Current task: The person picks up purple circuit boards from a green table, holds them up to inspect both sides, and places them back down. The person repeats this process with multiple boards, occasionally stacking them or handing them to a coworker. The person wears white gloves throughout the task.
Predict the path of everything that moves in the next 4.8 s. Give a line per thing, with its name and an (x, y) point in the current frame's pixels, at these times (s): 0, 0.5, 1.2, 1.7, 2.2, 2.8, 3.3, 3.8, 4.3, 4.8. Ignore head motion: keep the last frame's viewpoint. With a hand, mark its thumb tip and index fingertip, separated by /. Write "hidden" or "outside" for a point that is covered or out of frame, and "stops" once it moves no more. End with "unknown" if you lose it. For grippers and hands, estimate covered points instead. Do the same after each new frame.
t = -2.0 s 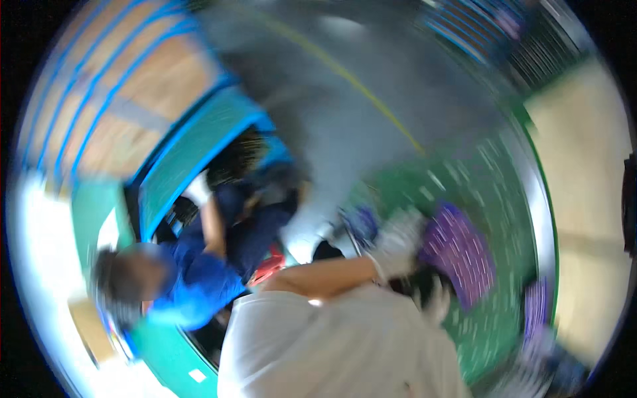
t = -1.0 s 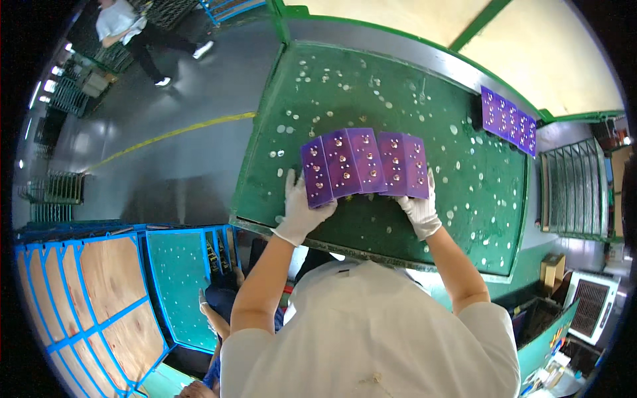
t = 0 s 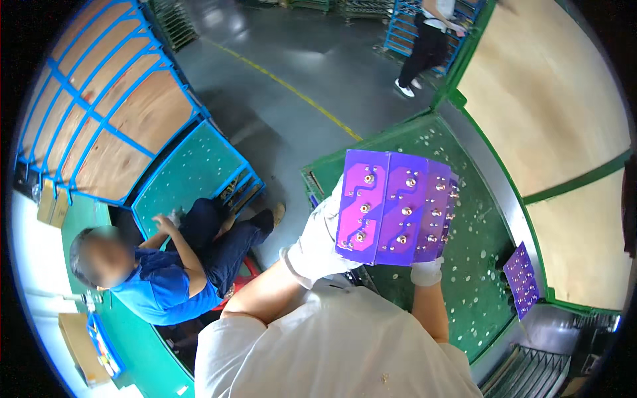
bunch of purple circuit boards: (398, 209) (348, 186) (242, 140) (240, 142) (260, 145) (263, 141) (254, 142) (226, 128) (215, 158) (207, 171)
left hand: (363, 218)/(368, 179) (308, 200)/(315, 168) (214, 159)/(225, 138) (205, 175)/(210, 154) (218, 193)/(212, 170) (216, 185)/(216, 164) (227, 182)/(220, 163) (231, 170)/(232, 158) (227, 186)/(229, 184) (215, 193)/(221, 192)
right hand: (434, 231)/(426, 210) (402, 214)/(400, 196) (289, 164)/(298, 133) (282, 149)/(268, 122) (300, 140)/(275, 135) (316, 126)/(276, 124) (322, 131)/(279, 130) (264, 133)/(265, 127) (237, 154)/(239, 153) (222, 166)/(227, 164)

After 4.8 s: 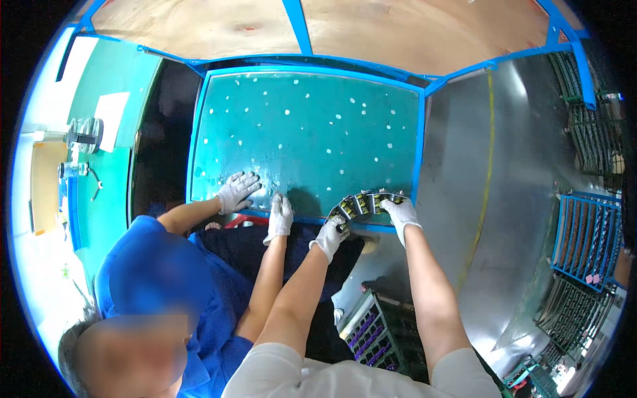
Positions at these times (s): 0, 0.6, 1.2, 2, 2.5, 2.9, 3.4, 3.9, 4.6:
bunch of purple circuit boards: (366, 204) (348, 167) (334, 188) stops
left hand: (341, 216)/(345, 215) (320, 194)/(331, 204) (416, 278)/(412, 271) outside outside outside outside outside outside
right hand: (384, 203)/(390, 199) (334, 212)/(345, 203) (398, 338)/(399, 325) outside outside outside outside outside outside

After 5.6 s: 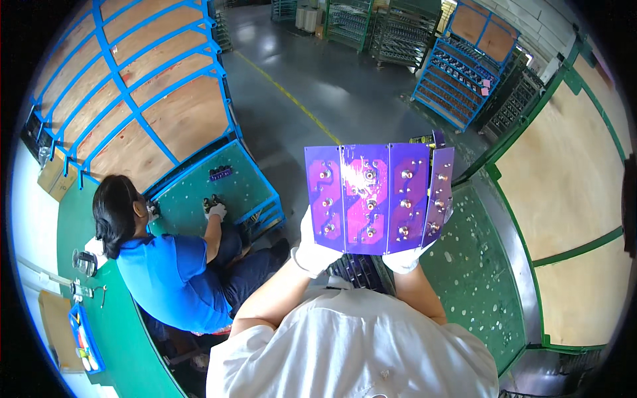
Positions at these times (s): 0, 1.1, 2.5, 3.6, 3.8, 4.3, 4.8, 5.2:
bunch of purple circuit boards: (378, 198) (373, 190) (335, 157) (340, 152) (323, 140) (281, 146) (265, 182) (242, 194)
left hand: (315, 198)/(338, 183) (309, 208)/(313, 188) (288, 176)/(295, 165) (318, 175)/(314, 169) (309, 165)/(306, 162) (289, 182)/(285, 179) (270, 207)/(269, 209) (244, 210)/(249, 215)
right hand: (427, 231)/(419, 197) (363, 223)/(413, 198) (338, 191)/(358, 169) (354, 182)/(371, 163) (338, 164)/(356, 148) (308, 165)/(323, 150) (285, 188)/(290, 182) (254, 196)/(262, 195)

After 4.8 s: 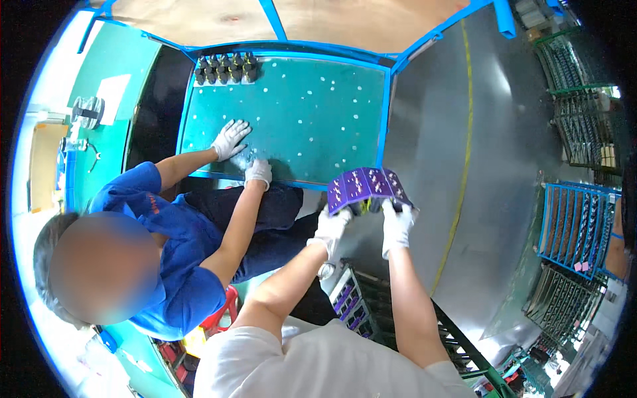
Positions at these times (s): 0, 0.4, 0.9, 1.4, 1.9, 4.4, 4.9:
bunch of purple circuit boards: (369, 190) (331, 154) (327, 134) (327, 134) (327, 134) hidden hidden
left hand: (346, 208)/(344, 202) (316, 165)/(317, 171) (342, 201)/(336, 200) (358, 281)/(353, 269) (348, 325)/(353, 312) (404, 287)/(417, 279) (390, 240)/(406, 234)
right hand: (383, 202)/(394, 196) (342, 155)/(352, 157) (333, 237)/(334, 233) (320, 321)/(322, 310) (312, 383)/(311, 375) outside outside

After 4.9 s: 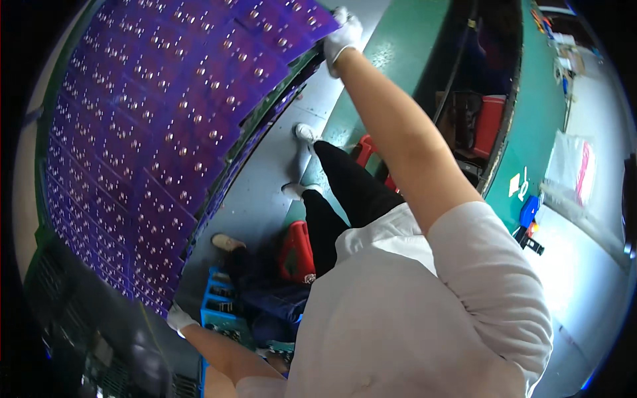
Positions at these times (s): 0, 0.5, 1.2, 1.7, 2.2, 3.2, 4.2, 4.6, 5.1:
bunch of purple circuit boards: (162, 274) (162, 274) (162, 274) (162, 274) (162, 274) (162, 274) (162, 274) (162, 274) (143, 270)
red plastic stool with yellow seat: (378, 164) (378, 164) (398, 179) (386, 174) (346, 133) (285, 164) stops
left hand: (181, 312)/(171, 307) (196, 320)/(187, 322) (183, 316)/(181, 321) (190, 315)/(182, 313) (203, 320)/(194, 314) (185, 298)/(175, 309) (178, 283)/(172, 292) (167, 268)/(154, 274) (162, 275)/(157, 273)
right hand: (340, 9)/(331, 15) outside (410, 172)/(413, 167) (378, 184)/(381, 179) (312, 142)/(319, 142) (292, 7)/(290, 5) (218, 207)/(205, 206) (195, 243)/(163, 243) (175, 260)/(152, 249)

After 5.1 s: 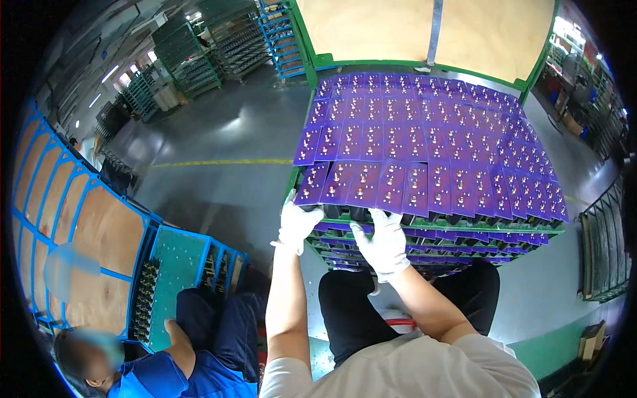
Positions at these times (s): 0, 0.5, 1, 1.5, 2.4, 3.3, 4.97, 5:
bunch of purple circuit boards: (350, 186) (350, 195) (351, 240) (358, 227) (363, 252) (373, 287) (371, 296) (371, 296)
left hand: (321, 206)/(321, 199) (322, 227)/(319, 212) (342, 282)/(321, 258) (345, 263)/(335, 245) (347, 277)/(325, 253) (372, 323)/(325, 288) (311, 327)/(329, 299) (309, 325)/(326, 298)
right hand: (353, 226)/(371, 201) (355, 247)/(373, 212) (363, 272)/(374, 253) (385, 256)/(394, 241) (383, 254)/(389, 227) (408, 278)/(403, 250) (394, 297)/(397, 276) (394, 297)/(396, 276)

